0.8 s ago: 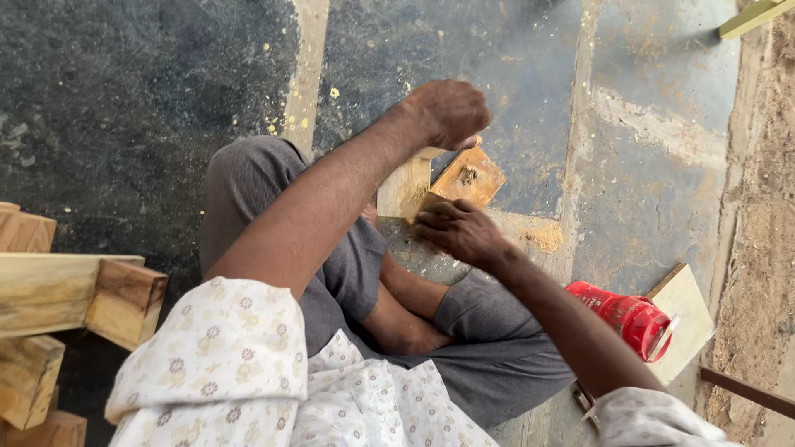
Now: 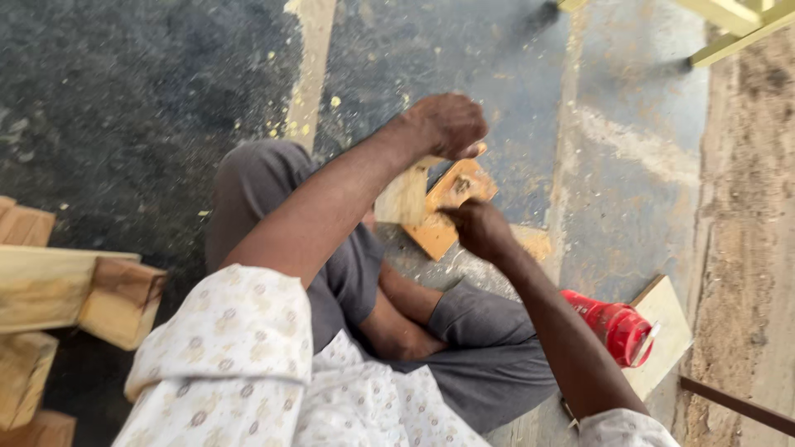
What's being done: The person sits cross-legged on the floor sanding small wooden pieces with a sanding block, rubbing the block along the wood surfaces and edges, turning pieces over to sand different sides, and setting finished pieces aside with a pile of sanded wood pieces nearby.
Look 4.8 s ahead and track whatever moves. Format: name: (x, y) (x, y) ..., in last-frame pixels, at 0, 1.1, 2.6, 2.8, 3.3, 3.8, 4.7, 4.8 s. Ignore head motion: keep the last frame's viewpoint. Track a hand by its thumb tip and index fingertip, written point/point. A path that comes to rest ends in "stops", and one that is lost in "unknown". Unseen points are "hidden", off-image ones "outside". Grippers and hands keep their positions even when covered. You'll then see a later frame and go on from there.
L-shaped pale wooden piece: (406, 189) (393, 202) (406, 196) (405, 190) (405, 191) (405, 200) stops
flat dark sanding block: (442, 212) hidden (424, 209) (411, 220) (406, 208) (418, 239) (401, 225) (414, 249)
right hand: (451, 220)/(432, 212) (416, 186)/(408, 185) (437, 218)/(424, 206) (422, 232)/(404, 214) (430, 206)/(403, 207) (428, 240)/(414, 236) (420, 229)/(400, 227) (427, 242)/(414, 241)

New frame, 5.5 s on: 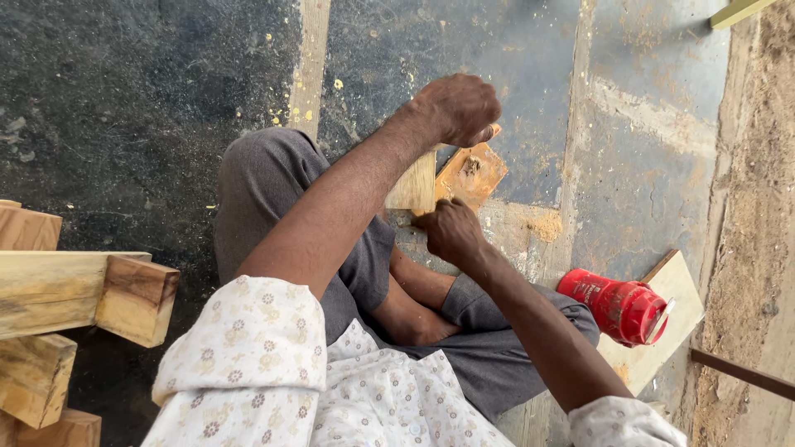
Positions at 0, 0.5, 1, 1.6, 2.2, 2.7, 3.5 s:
L-shaped pale wooden piece: (416, 179) (413, 174) (417, 133) (402, 156) (397, 162) (376, 116) (391, 175)
flat dark sanding block: (420, 222) (409, 212) (496, 252) (406, 163) (490, 170) (503, 213) (459, 214)
left hand: (482, 130)/(462, 126) (487, 129)/(461, 124) (468, 63)/(430, 72) (377, 77)/(389, 98) (362, 155)/(357, 144) (432, 111)/(437, 105) (398, 124)/(394, 102)
right hand: (431, 222)/(412, 218) (427, 217)/(406, 214) (501, 256)/(505, 240) (399, 160)/(406, 135) (490, 179)/(494, 169) (507, 206)/(515, 198) (455, 226)/(457, 205)

